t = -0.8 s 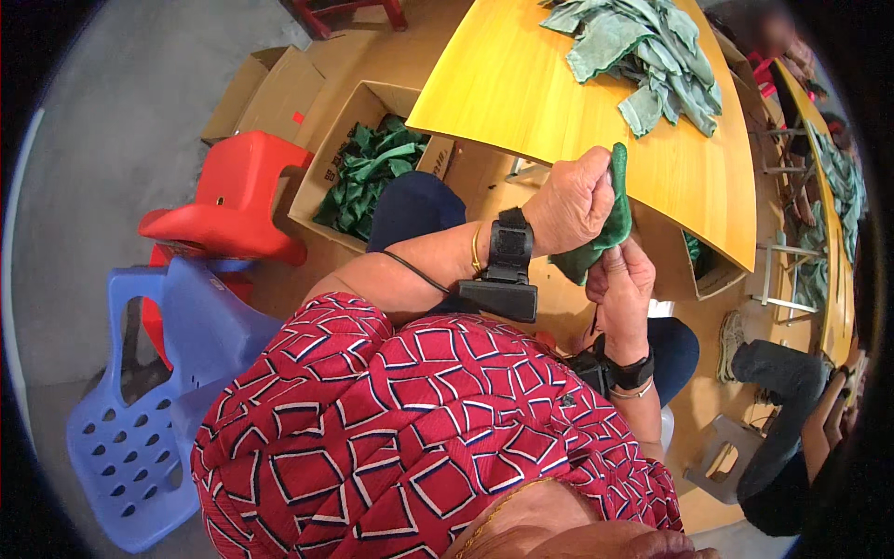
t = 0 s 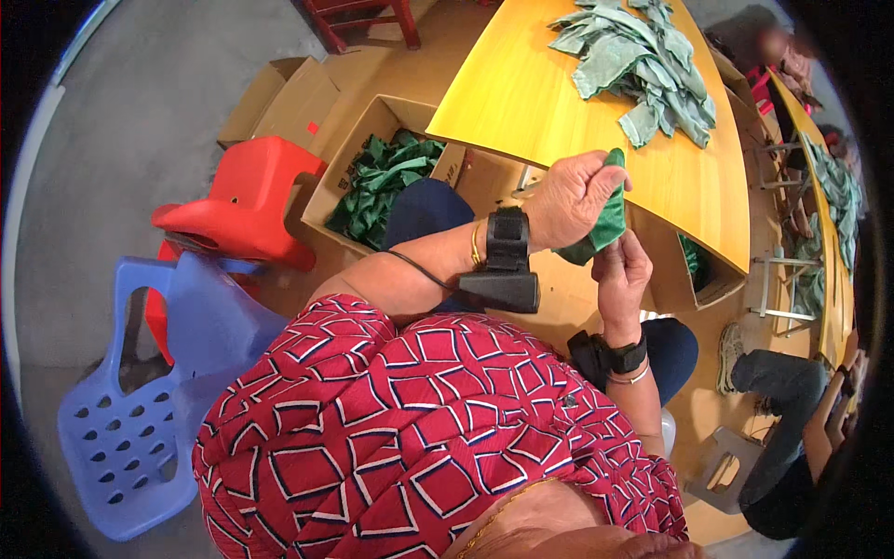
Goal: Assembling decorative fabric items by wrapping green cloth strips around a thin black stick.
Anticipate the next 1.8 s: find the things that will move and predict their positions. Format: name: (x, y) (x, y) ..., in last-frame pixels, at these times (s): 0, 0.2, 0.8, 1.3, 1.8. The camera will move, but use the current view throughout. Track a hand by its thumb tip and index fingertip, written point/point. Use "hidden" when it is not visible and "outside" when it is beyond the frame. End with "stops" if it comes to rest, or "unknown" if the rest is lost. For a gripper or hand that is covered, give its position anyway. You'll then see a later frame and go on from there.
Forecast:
dark green fabric piece: (606, 218) (605, 229) (587, 152) (600, 187) (597, 195)
thin black stick: hidden hidden (655, 230) (672, 172) (670, 169)
left hand: (623, 175)/(623, 190) (619, 179)/(619, 193) (594, 161)/(590, 155) (622, 191)/(620, 181) (618, 195)/(618, 181)
right hand: (608, 236)/(598, 242) (608, 234)/(596, 238) (633, 238)/(633, 243) (649, 193)/(647, 179) (638, 196)/(640, 185)

